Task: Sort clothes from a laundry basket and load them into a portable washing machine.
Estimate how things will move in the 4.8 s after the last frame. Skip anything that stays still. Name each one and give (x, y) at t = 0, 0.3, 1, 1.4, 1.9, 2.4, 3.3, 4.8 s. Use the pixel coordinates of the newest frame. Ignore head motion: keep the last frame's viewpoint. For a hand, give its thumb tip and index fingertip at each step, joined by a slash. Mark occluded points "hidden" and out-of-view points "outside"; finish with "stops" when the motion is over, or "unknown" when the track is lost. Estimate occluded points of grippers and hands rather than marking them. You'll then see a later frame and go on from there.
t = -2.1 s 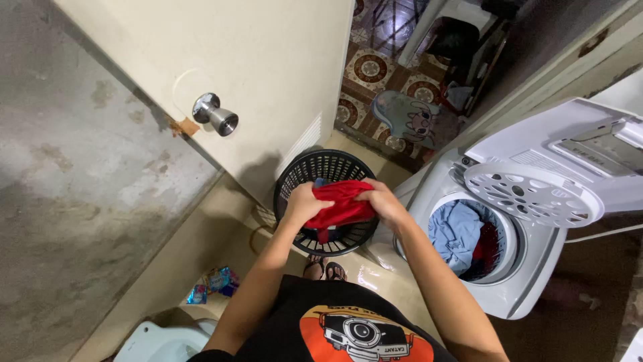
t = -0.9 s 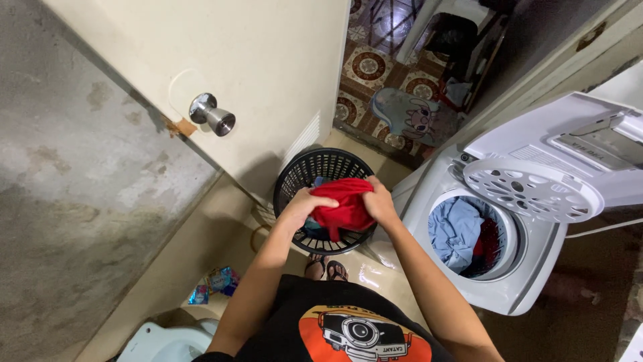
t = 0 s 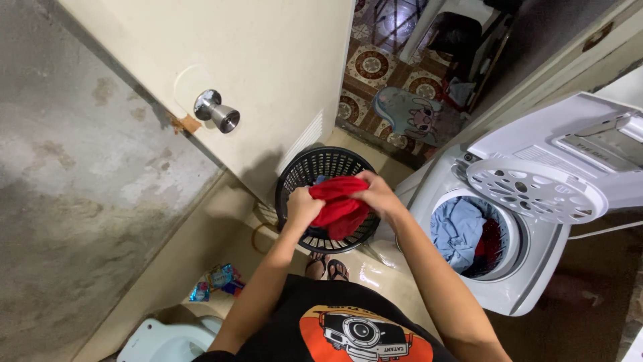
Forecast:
red garment: (340, 204) (330, 206) (329, 202) (340, 204) (340, 204) (334, 205) (334, 205) (325, 204)
left hand: (323, 199)/(317, 194) (313, 194)/(314, 190) (316, 189)/(317, 183) (328, 194)/(316, 195) (337, 204)/(338, 196) (329, 197)/(329, 190) (335, 204)/(335, 188) (312, 196)/(311, 186)
right hand: (348, 194)/(351, 183) (342, 203)/(356, 189) (343, 199)/(352, 185) (344, 195)/(345, 186) (354, 199)/(360, 190) (346, 201)/(354, 189) (350, 200)/(358, 184) (333, 200)/(344, 188)

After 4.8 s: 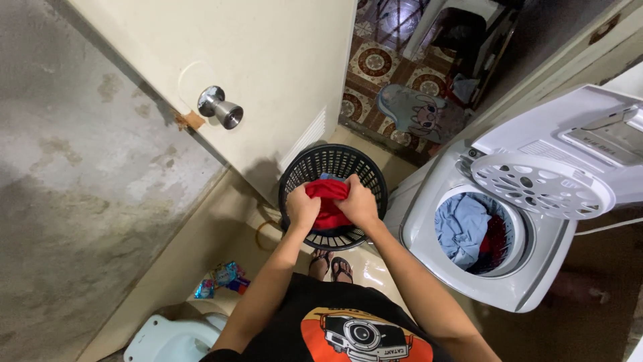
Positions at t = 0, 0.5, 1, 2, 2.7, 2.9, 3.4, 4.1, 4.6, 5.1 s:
red garment: (328, 202) (337, 205) (337, 207) (333, 208) (337, 206) (335, 202) (336, 185) (351, 207) (327, 188) (337, 195)
left hand: (315, 194)/(314, 185) (337, 197)/(334, 193) (325, 201)/(318, 199) (327, 193)/(324, 190) (328, 186)/(345, 189) (324, 184)/(342, 185) (291, 177)/(304, 184) (293, 180)/(293, 179) (353, 171)/(335, 165) (357, 161)/(356, 153)
right hand: (335, 198)/(347, 186) (349, 193)/(358, 187) (341, 204)/(346, 192) (339, 205)/(349, 194) (356, 190)/(353, 177) (368, 182)/(361, 184) (427, 156)/(420, 159) (414, 181)/(430, 162) (349, 224)/(357, 187) (346, 236)/(361, 195)

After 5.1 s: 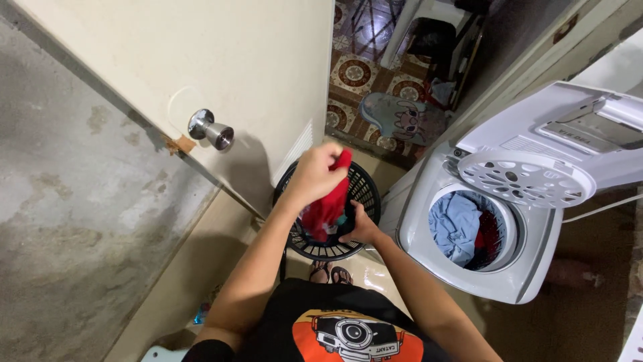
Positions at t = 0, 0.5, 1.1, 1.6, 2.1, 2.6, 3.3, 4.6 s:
red garment: (328, 201) (320, 177) (404, 186) (536, 206) (465, 227) (430, 217) (417, 242) (455, 227)
left hand: (345, 166)/(344, 158) (271, 109)/(278, 107) (373, 236)/(378, 181) (466, 233)/(473, 199) (446, 231)/(440, 201) (403, 235)/(407, 226) (393, 245)/(391, 234) (429, 227)/(438, 214)
right hand: (340, 241)/(352, 199) (369, 211)/(373, 199) (427, 182)/(433, 156) (629, 200)/(640, 179) (489, 240)/(512, 224) (450, 239)/(459, 229) (437, 266)/(437, 263) (424, 234)/(431, 223)

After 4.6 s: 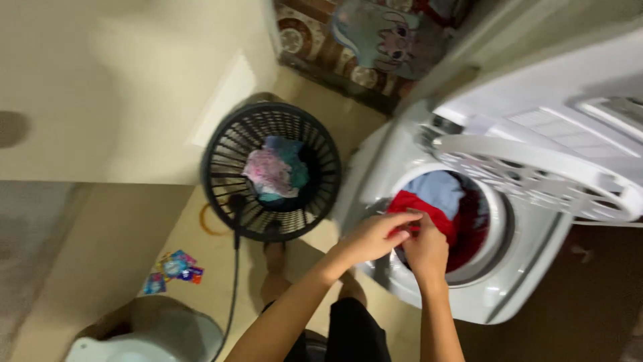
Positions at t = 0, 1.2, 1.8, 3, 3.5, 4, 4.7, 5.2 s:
pink underwear with pink and blue print: (267, 171) (267, 171) (271, 163) (259, 205) (294, 187) (326, 195) (312, 177) (283, 193)
left hand: (407, 235)/(419, 215) (253, 207)/(257, 199) (263, 202)/(262, 202) (231, 183)/(248, 175) (233, 192)/(254, 156) (281, 209)/(264, 176) (219, 175)/(241, 183) (228, 163)/(260, 174)
right hand: (402, 232)/(412, 215) (284, 191)/(279, 180) (282, 195)/(283, 185) (285, 231)/(304, 208) (359, 194)/(361, 188) (413, 151)/(375, 165) (410, 121)/(385, 138) (298, 240)/(310, 233)

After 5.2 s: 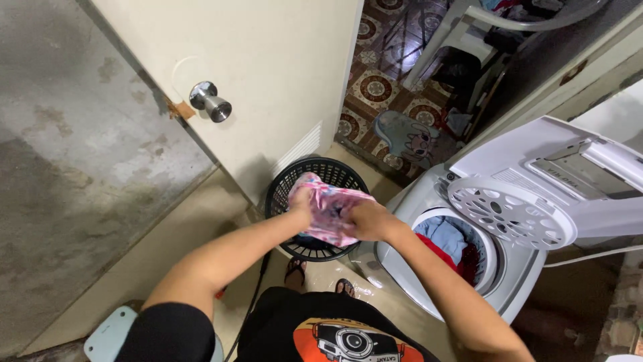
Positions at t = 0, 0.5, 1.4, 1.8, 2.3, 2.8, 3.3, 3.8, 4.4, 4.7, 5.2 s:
pink underwear with pink and blue print: (332, 209) (337, 220) (469, 251) (463, 256) (471, 240) (434, 237) stops
left hand: (301, 183)/(318, 195) (289, 230)/(298, 223) (426, 210)/(450, 194) (434, 223)/(433, 223) (441, 220)/(442, 221) (388, 248)/(398, 243) (322, 225)/(326, 221) (272, 216)/(275, 213) (274, 226)/(277, 223) (278, 231)/(280, 227) (287, 236)/(291, 235)
right hand: (341, 233)/(347, 234) (372, 239)/(364, 230) (528, 272)/(530, 264) (505, 284)/(508, 275) (500, 263)/(502, 254) (424, 270)/(421, 262) (335, 234)/(332, 228) (306, 229)/(307, 229) (302, 214)/(304, 213) (301, 212)/(303, 204) (298, 218)/(299, 216)

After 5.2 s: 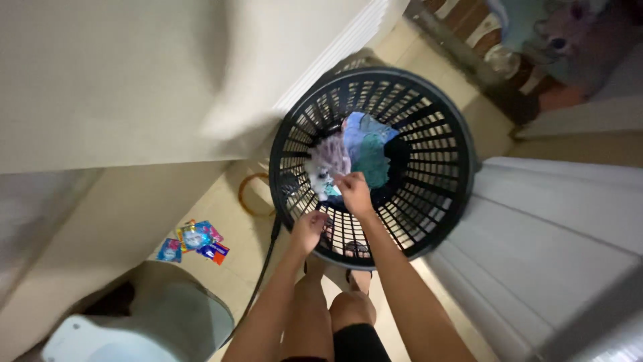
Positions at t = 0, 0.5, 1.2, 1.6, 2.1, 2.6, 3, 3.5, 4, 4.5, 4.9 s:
lilac underwear with purple print: (333, 158) (369, 281) hidden hidden outside hidden hidden hidden hidden hidden hidden
left hand: (320, 219)/(325, 216) (330, 264)/(335, 254) outside outside (332, 267)/(392, 295) unknown
right hand: (338, 184)/(339, 180) (375, 289)/(361, 264) outside outside outside unknown

